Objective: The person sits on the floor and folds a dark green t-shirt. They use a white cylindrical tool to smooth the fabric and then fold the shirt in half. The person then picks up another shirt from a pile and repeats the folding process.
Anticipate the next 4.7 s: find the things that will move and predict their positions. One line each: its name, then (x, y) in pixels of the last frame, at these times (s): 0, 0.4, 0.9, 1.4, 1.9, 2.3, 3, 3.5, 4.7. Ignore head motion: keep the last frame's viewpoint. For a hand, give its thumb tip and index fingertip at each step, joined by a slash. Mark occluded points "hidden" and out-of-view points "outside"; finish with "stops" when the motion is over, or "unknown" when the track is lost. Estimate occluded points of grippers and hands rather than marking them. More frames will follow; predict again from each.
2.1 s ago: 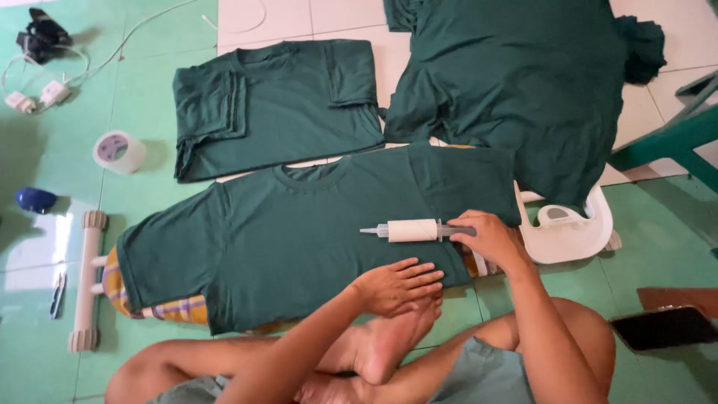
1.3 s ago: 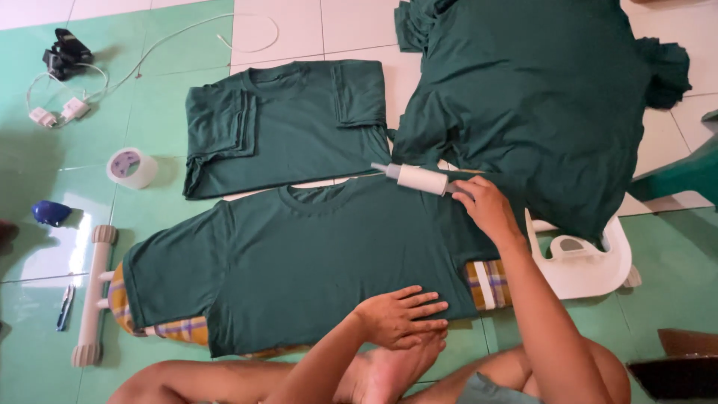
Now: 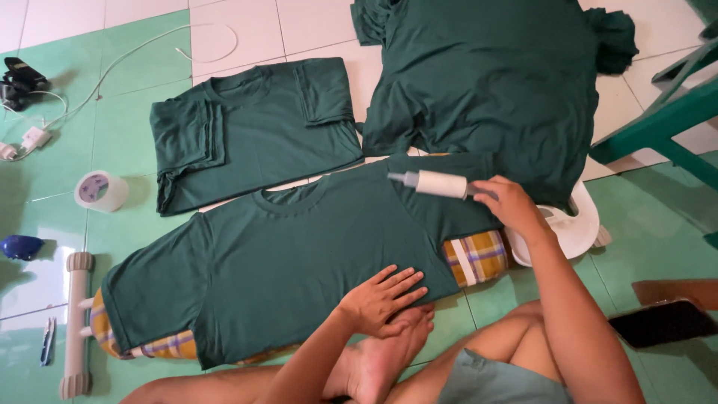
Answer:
white lint roller: (442, 185) (451, 150) (485, 168) (493, 149) (488, 161) (437, 195) (483, 147) (304, 225) (206, 230)
left hand: (408, 324)/(427, 290) (408, 324)/(425, 291) (407, 323)/(425, 290) (408, 323)/(426, 291) (405, 324)/(433, 294) (468, 265)/(456, 226) (348, 243)/(355, 235) (206, 280)/(187, 253) (169, 256)/(134, 249)
right hand: (476, 196)/(473, 183) (480, 178)/(481, 166) (519, 192)/(517, 178) (522, 177)/(522, 164) (517, 183)/(519, 171) (473, 201)/(468, 191) (493, 185)/(499, 173) (328, 256)/(331, 246) (226, 266)/(231, 249)

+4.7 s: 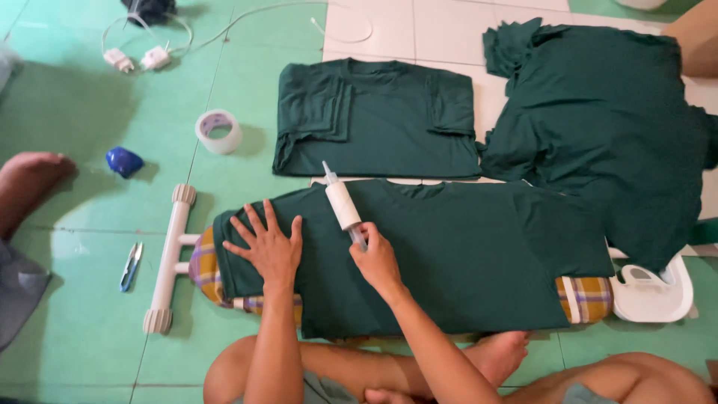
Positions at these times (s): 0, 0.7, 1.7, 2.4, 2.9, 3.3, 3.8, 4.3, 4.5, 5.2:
white lint roller: (342, 204) (452, 200) (676, 237) (652, 248) (560, 231) (439, 260) (269, 232) (185, 246) (181, 251) (194, 259)
left hand: (300, 220)/(266, 203) (327, 229)/(303, 202) (332, 242)/(324, 220) (335, 258)/(315, 230) (383, 261)/(381, 243) (428, 283)/(430, 275) (284, 247)/(258, 239) (190, 264)/(162, 263) (186, 272)/(156, 269) (190, 251)/(144, 263)
right hand: (354, 245)/(358, 230) (456, 244)/(462, 230) (684, 278)/(688, 269) (670, 288)/(675, 275) (554, 280)/(564, 264) (426, 314)/(436, 293) (475, 311)/(473, 300) (478, 302)/(476, 296) (478, 301)/(476, 297) (478, 301)/(478, 292)

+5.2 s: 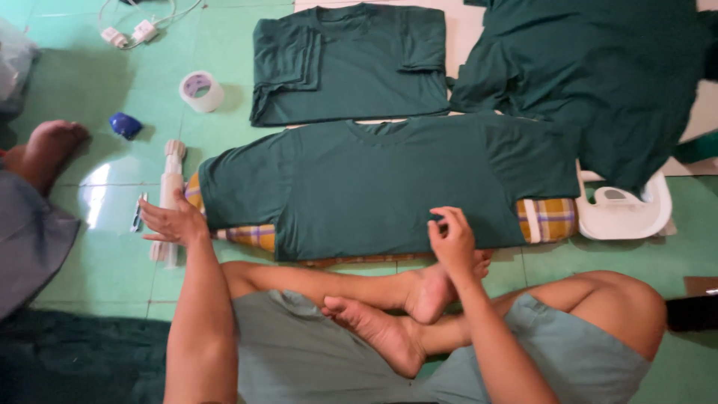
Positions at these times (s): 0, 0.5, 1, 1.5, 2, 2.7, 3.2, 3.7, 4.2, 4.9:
left hand: (177, 191)/(139, 200) (310, 196)/(296, 167) (304, 192)/(289, 167) stops
right hand: (433, 222)/(432, 213) (360, 236)/(358, 203) (464, 194)/(470, 164) (478, 116)/(471, 101) (460, 98)/(473, 101) (468, 109)/(474, 88) (471, 106)/(474, 91) (483, 97)/(487, 85) (493, 93)/(506, 87) (471, 107)/(465, 104)

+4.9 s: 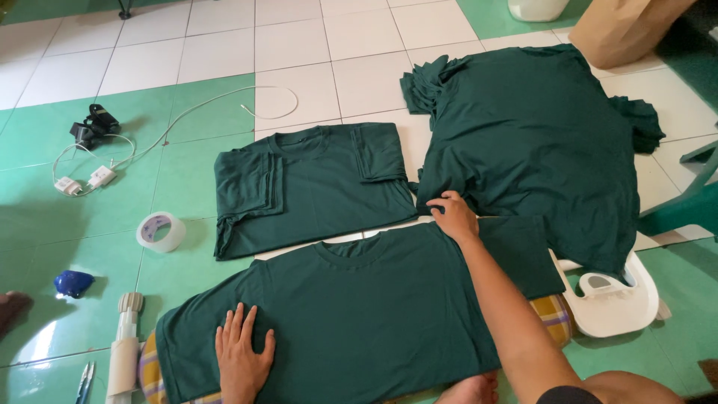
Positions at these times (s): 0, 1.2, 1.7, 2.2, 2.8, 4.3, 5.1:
dark green t-shirt: (533, 140) (533, 140) (534, 140) (628, 129) (492, 335) (394, 326) (354, 316)
left hand: (270, 331)/(254, 307) (269, 333)/(253, 307) (270, 331)/(254, 305) (274, 331)/(256, 306) (275, 335)/(261, 314) (339, 370)/(316, 397) (304, 346)/(303, 360)
right hand: (433, 208)/(427, 205) (456, 196)/(460, 189) (490, 172)/(489, 172) outside (524, 330)/(519, 310) (439, 253)/(460, 193) (405, 326)/(412, 306)

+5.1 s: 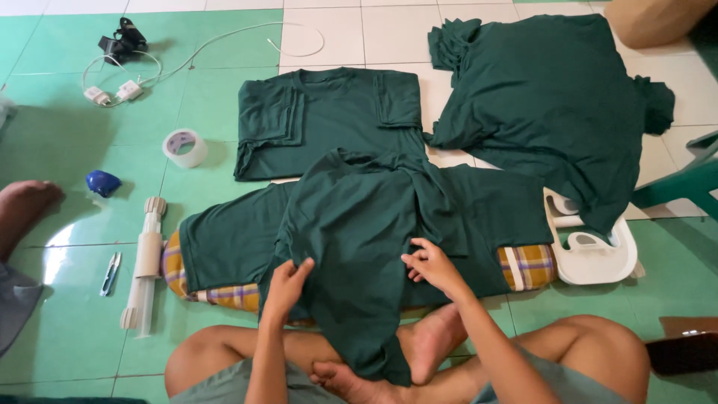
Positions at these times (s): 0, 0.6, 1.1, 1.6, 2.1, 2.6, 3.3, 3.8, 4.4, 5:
dark green t-shirt: (357, 241) (347, 239) (357, 239) (352, 246) (360, 242) (370, 194) (410, 207) (415, 146) (385, 250) (377, 245)
left hand: (308, 262)/(306, 275) (268, 270)/(276, 257) (272, 266)/(278, 244) (229, 278)/(234, 260) (249, 245)/(251, 242) (209, 168)/(213, 169) (206, 166)/(192, 127) (137, 142)/(138, 150) (255, 328)/(256, 327) (298, 211)/(284, 186)
right hand: (402, 256)/(410, 243) (429, 224)/(411, 229) (455, 237)/(435, 232) (453, 234)/(455, 225) (465, 206)/(456, 208) (520, 149)/(543, 124) (610, 99)/(617, 81) (683, 98)/(683, 101) (523, 292)/(518, 293) (451, 196)/(455, 174)

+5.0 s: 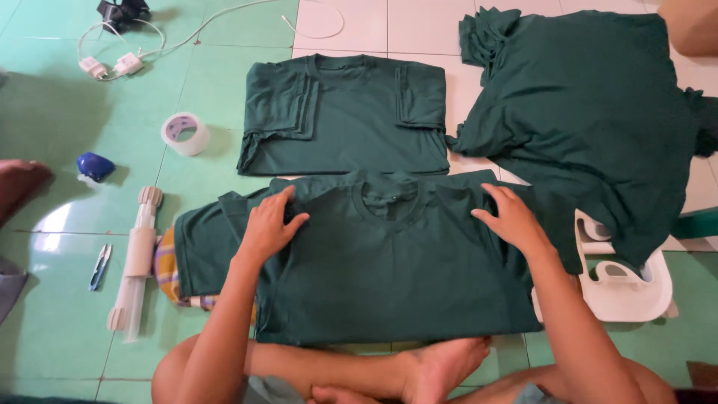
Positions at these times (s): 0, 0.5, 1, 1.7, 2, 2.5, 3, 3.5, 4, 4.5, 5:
dark green t-shirt: (390, 264) (390, 264) (385, 240) (392, 246) (390, 250) (391, 257) (389, 259) (388, 260) (348, 259) (314, 221) (352, 282)
left hand: (305, 218)/(291, 189) (286, 232)/(280, 218) (272, 186)/(264, 170) (293, 287)/(271, 280) (268, 303)/(260, 303) (274, 291)/(271, 300) (504, 306)/(513, 283) (505, 269)/(511, 267) (475, 210)/(475, 193) outside outside
right hand: (475, 212)/(482, 187) (482, 214)/(485, 204) (492, 169)/(494, 162) (501, 272)/(508, 271) (518, 292)/(526, 282) (523, 295)/(523, 296) (499, 291)/(505, 283) (452, 296)/(485, 270) (347, 281)/(361, 273) (429, 248)/(436, 246) (615, 232)/(615, 219)

